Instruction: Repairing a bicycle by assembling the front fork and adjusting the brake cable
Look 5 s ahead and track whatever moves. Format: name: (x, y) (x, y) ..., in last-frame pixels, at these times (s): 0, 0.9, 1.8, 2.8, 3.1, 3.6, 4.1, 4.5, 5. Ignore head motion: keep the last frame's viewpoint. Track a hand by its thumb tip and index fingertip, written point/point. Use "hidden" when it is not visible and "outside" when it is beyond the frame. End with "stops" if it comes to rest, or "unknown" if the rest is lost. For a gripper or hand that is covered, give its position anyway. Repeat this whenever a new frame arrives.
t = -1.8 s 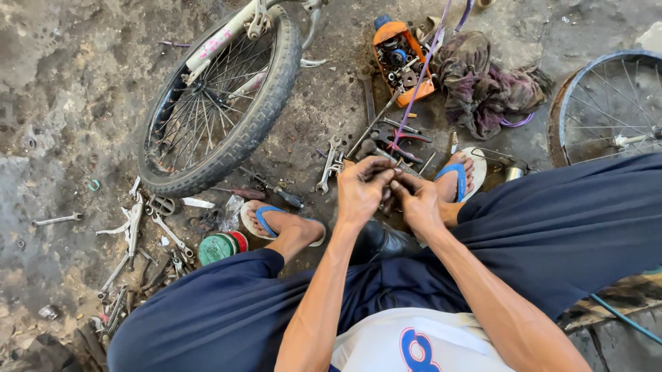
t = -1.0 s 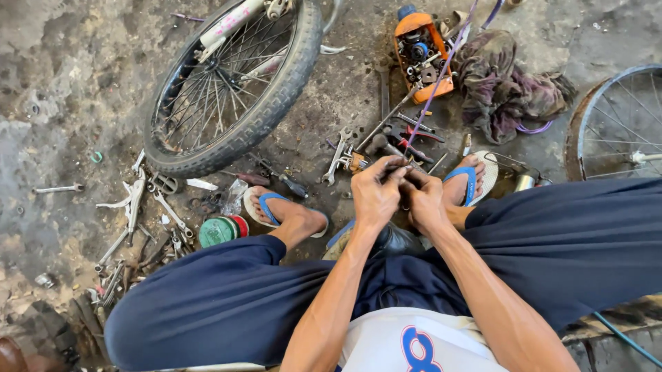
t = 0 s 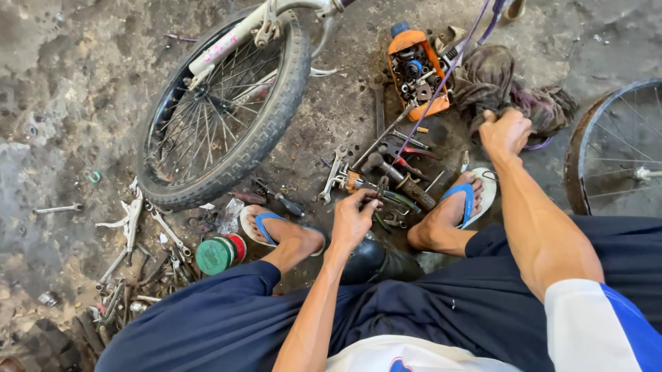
small metal cable bolt: (375, 196) (362, 185) (363, 185) (358, 187) (358, 187) (360, 175) (381, 152) (350, 175) (348, 179)
small metal nut: hidden hidden hidden hidden hidden (410, 68) (390, 149) hidden hidden
left hand: (376, 205)/(381, 198) (365, 193)/(371, 187) (362, 192)/(368, 187) (357, 194)/(361, 187) (358, 195)/(362, 188) (361, 183)/(366, 175) (376, 159)/(379, 149) (353, 177)/(353, 173) (350, 180)/(351, 176)
right hand: (487, 115)/(495, 119) (400, 168)/(396, 160) (409, 90)/(406, 90) (413, 91)/(419, 91) (421, 89)/(420, 85) (413, 75)/(410, 69) (389, 153)/(390, 142) (424, 142)/(432, 136) (402, 147)/(402, 138)

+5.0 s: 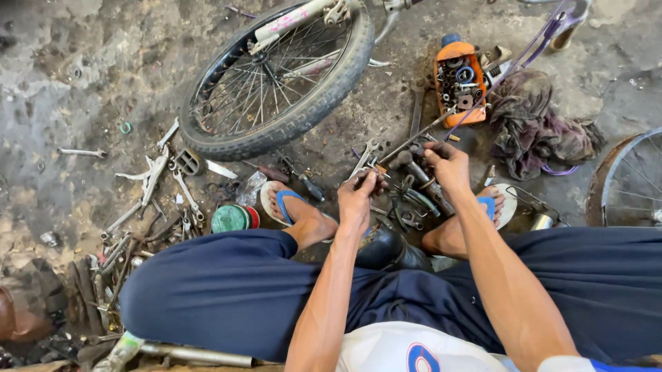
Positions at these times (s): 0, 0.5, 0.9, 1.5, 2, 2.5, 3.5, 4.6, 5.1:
purple brake cable: (507, 74) (523, 65) (541, 10) outside outside outside outside outside outside
small metal cable bolt: (372, 173) (359, 162) (362, 152) (373, 149) (376, 146) (377, 144) (363, 134) (349, 148) (352, 151)
left hand: (375, 174)/(375, 171) (359, 164)/(359, 160) (364, 156)/(367, 151) (376, 147)/(380, 146) (377, 145)/(381, 144) (380, 143)/(386, 149) (365, 138)/(369, 135) (348, 153)/(355, 149) (353, 156)/(359, 152)
right hand: (426, 154)/(426, 146) (416, 113)/(415, 108) outside outside outside outside (375, 45)/(373, 29) outside outside

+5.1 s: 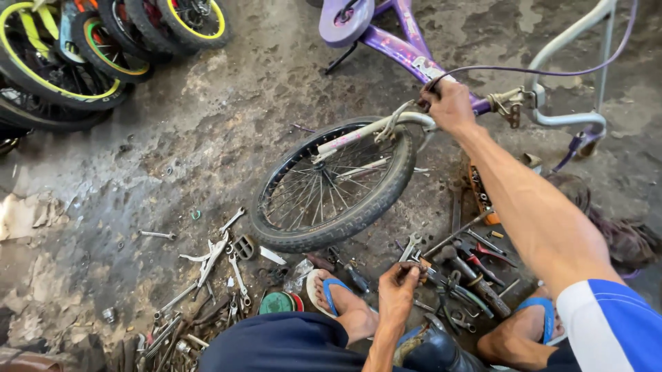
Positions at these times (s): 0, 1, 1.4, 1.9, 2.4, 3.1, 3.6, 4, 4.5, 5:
purple brake cable: (564, 73) (558, 198) (559, 198) (563, 196) (564, 197) (563, 197) (563, 196) (549, 194) (560, 185) (548, 191)
small metal cable bolt: (414, 267) (402, 263) (408, 269) (416, 272) (417, 271) (423, 272) (424, 271) (427, 270) (430, 273) (434, 273)
left hand: (416, 273)/(421, 269) (395, 266)/(400, 256) (401, 270)/(404, 264) (411, 272)/(414, 267) (413, 273)/(416, 268) (422, 275)/(419, 268) (427, 277)/(418, 266) (430, 273)/(423, 267) (431, 276)/(426, 270) (434, 275)/(430, 270)
right hand: (427, 96)/(423, 95) (486, 266)/(493, 245) (462, 256)/(473, 251) (462, 254)/(470, 251) (460, 254)/(469, 252) (459, 256)/(467, 254) (459, 256)/(466, 253) (432, 279)/(432, 266) (472, 252)/(467, 249) (470, 244)/(465, 235)

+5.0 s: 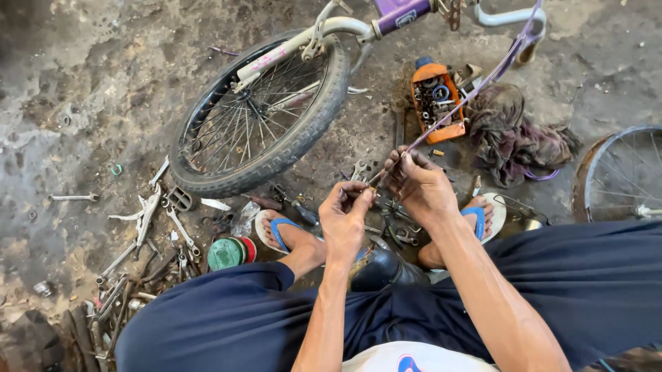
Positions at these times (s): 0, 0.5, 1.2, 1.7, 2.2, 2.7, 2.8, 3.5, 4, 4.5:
purple brake cable: (481, 87) (476, 93) (474, 96) (471, 95) (471, 88) (474, 93) (477, 89) (490, 75) (507, 6) outside
small metal cable bolt: (370, 189) (363, 186) (364, 184) (367, 187) (365, 187) (399, 155) (400, 153) (398, 122) hidden hidden
left hand: (370, 191)/(366, 187) (363, 188)/(359, 184) (362, 189)/(359, 184) (366, 191)/(365, 187) (365, 190)/(365, 184) (401, 164)/(397, 159) (401, 161)/(398, 157) (396, 128)/(397, 127) (372, 82)/(371, 61) (362, 59)/(356, 41)
right hand: (406, 156)/(402, 147) (405, 164)/(409, 147) (407, 164)/(416, 147) (404, 162)/(409, 146) (418, 158)/(416, 139) (406, 153)/(408, 143) (405, 151)/(407, 142) (401, 123)/(397, 117) (405, 23)/(399, 19) outside

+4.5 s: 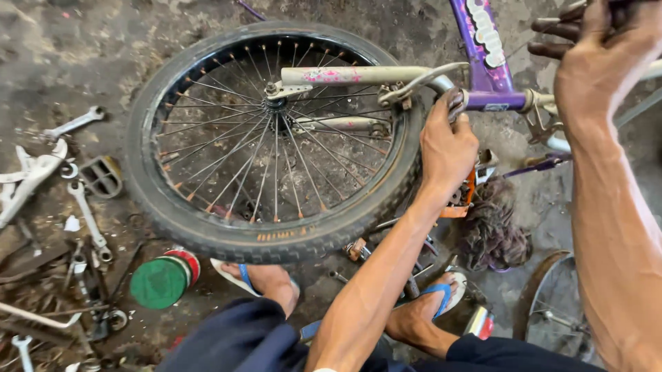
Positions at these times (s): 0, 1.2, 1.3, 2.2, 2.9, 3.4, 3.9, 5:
purple brake cable: (626, 5) outside outside outside (593, 59) (611, 70) (627, 104) (620, 194)
left hand: (460, 124)/(455, 91) (468, 106)/(473, 77) (468, 107)/(473, 78) (472, 107)/(476, 74) (480, 110)/(488, 107) (480, 137)/(484, 117) (462, 129)/(471, 145) (418, 136)/(421, 129)
right hand: outside outside outside outside (505, 59)/(505, 47) (499, 79)/(494, 70) (539, 77)/(537, 72) (485, 176)/(479, 172)

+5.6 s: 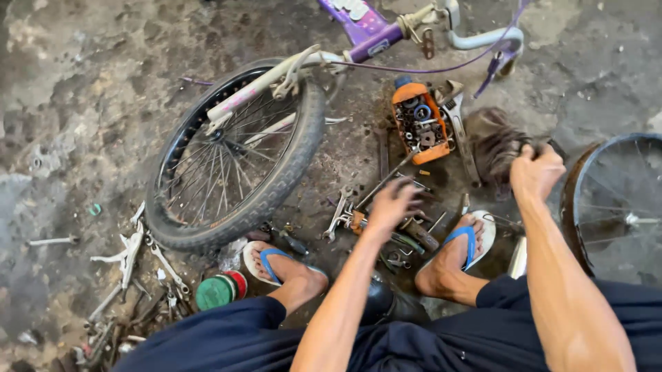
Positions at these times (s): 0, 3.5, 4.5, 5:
purple bicycle with white fork: (290, 66) (133, 103) (152, 110) (160, 94)
dirty purple-brown rag: (505, 150) (446, 177) stops
left hand: (411, 184)/(409, 173) outside (101, 201)/(94, 181) (151, 191)/(142, 180)

